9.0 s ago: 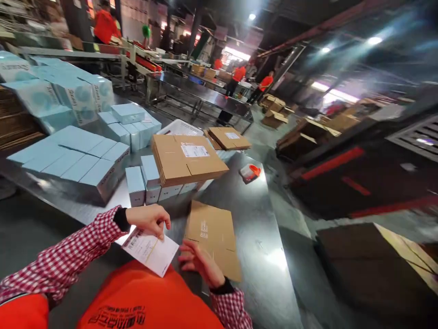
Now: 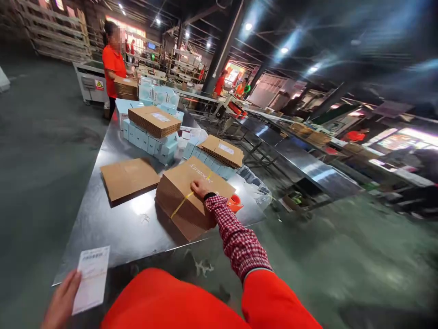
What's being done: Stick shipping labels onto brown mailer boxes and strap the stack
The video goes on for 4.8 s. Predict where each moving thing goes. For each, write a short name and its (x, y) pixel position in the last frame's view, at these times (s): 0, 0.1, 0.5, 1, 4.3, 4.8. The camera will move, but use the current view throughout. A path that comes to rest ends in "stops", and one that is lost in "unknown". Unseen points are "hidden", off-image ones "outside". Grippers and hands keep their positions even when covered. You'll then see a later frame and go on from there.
bundle of white shipping labels: hidden (117, 245) (134, 225) (134, 225) hidden hidden
thick stack of flat brown mailer boxes with white script logo: (192, 196) (188, 191) (189, 175) (195, 180) (232, 179) (232, 179)
yellow plastic strap: (186, 198) (187, 197) (193, 192) (198, 193) hidden hidden

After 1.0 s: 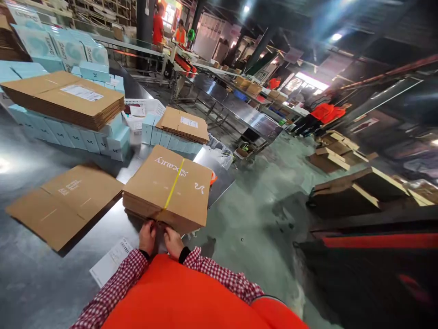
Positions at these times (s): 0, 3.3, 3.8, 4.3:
thick stack of flat brown mailer boxes with white script logo: (169, 188) (216, 179) stops
yellow plastic strap: (174, 186) hidden hidden (228, 146)

